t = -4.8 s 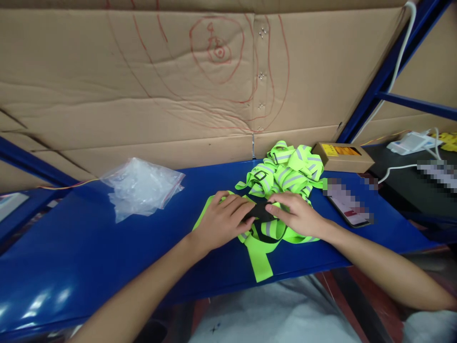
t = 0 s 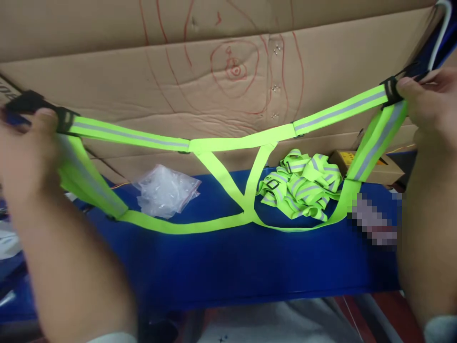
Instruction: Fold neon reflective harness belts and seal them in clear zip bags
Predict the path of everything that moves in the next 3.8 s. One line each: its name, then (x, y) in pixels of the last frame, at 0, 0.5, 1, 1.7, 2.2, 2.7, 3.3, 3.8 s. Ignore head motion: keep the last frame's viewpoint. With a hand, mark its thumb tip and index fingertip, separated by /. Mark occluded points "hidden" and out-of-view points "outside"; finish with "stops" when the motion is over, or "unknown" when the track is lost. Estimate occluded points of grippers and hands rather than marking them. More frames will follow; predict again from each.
neon reflective harness belt: (239, 176) (237, 186) (238, 193) (244, 204) (246, 206) (243, 199) (227, 208) (222, 207)
right hand: (396, 80)/(392, 92) (366, 91)/(381, 89) (306, 121)/(306, 108) (270, 140)/(257, 132) (265, 149)/(249, 133) (237, 163)/(234, 121) (223, 201)/(220, 98) unknown

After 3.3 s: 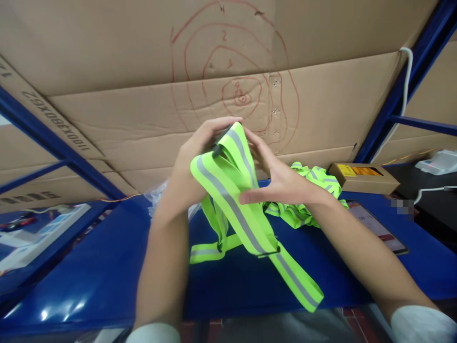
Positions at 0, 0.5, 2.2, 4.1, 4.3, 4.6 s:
neon reflective harness belt: (239, 210) (235, 210) (212, 169) (174, 156) (150, 144) (126, 190)
left hand: (242, 154)/(241, 123) (239, 150)/(237, 127) (181, 69)/(213, 68) unknown

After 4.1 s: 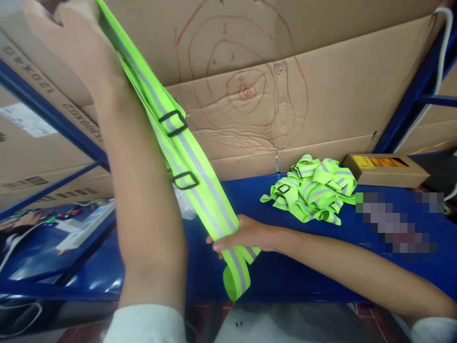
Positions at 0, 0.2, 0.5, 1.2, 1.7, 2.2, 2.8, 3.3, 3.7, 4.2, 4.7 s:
neon reflective harness belt: (182, 152) (161, 142) (145, 184) (230, 236) (228, 239) (223, 235) (224, 235) (229, 230) (233, 230) (234, 227) (236, 227)
right hand: (213, 253)/(210, 243) (228, 240)/(228, 231) (247, 199)/(247, 191) (255, 177)/(253, 180) (260, 181)/(251, 179) unknown

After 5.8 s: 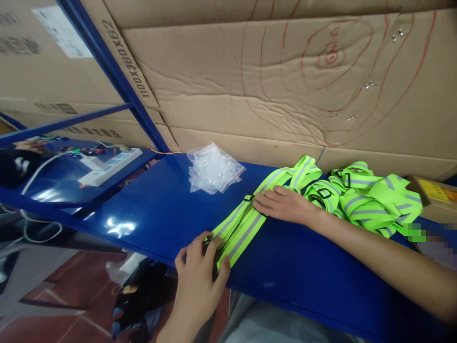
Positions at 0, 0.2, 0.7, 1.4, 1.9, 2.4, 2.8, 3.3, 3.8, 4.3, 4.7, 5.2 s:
neon reflective harness belt: (253, 208) (259, 208) (262, 210) (261, 208) (262, 209) (263, 214) (260, 215) (252, 212) (251, 216) (253, 216) (245, 220) (251, 226)
left hand: (222, 255)/(223, 242) (222, 254)/(220, 236) (222, 254)/(220, 236) (225, 254)/(223, 238) (225, 254)/(218, 242) (238, 278)/(211, 249) (235, 269)/(218, 248) (233, 266)/(220, 248) (225, 304)/(226, 254) (213, 279)/(225, 258) (207, 283)/(225, 266) (228, 278)/(223, 268)
right hand: (268, 203)/(254, 204) (277, 212)/(267, 203) (299, 201)/(288, 195) (285, 208)/(266, 183) (261, 245)/(249, 234) (268, 256)/(265, 244) (285, 242)/(287, 241) (258, 213)/(254, 202) (257, 240)/(252, 231) (248, 260)/(247, 258) (246, 340)/(239, 259) (256, 275)/(250, 258)

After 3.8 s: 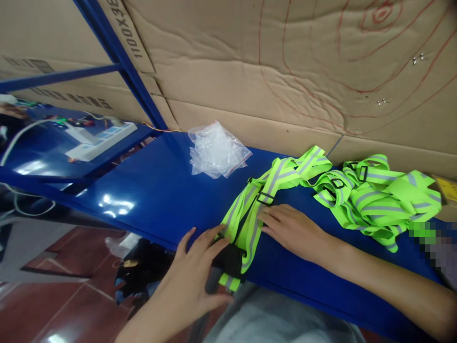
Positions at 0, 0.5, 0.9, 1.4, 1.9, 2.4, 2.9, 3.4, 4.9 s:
neon reflective harness belt: (257, 205) (260, 205) (252, 208) (259, 215) (261, 212) (285, 225) (286, 226) (287, 232) (276, 238)
left hand: (228, 289)/(231, 242) (217, 265)/(230, 246) (211, 270)/(230, 254) (234, 267)/(228, 256) (240, 266)/(237, 249) (260, 269)/(259, 255) (270, 254)/(275, 247) (275, 265)/(276, 250) (262, 220)/(283, 205)
right hand: (263, 230)/(258, 219) (254, 249)/(252, 247) (252, 328)/(245, 249) (263, 266)/(258, 248) (263, 267)/(257, 252) (295, 273)/(287, 261) (306, 264)/(299, 254) (305, 271)/(296, 252) (293, 266)/(288, 229)

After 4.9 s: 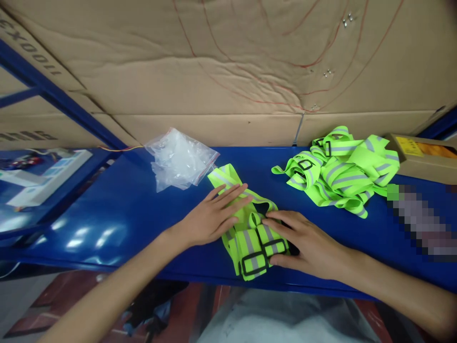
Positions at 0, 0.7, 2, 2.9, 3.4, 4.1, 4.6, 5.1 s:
neon reflective harness belt: (251, 236) (248, 236) (239, 228) (248, 237) (244, 235) (247, 225) (258, 249) (256, 248)
left hand: (237, 220)/(253, 200) (244, 212)/(252, 206) (242, 187)/(245, 186) (258, 209)/(270, 192) (258, 202)/(268, 189) (259, 211)/(268, 190) (259, 233)/(277, 208) (257, 212)/(253, 204)
right hand: (272, 259)/(262, 224) (271, 261)/(255, 233) (249, 258)/(231, 246) (235, 254)/(249, 240) (245, 276)/(243, 234) (240, 226)/(238, 220) (244, 238)/(245, 236) (244, 245)/(243, 234)

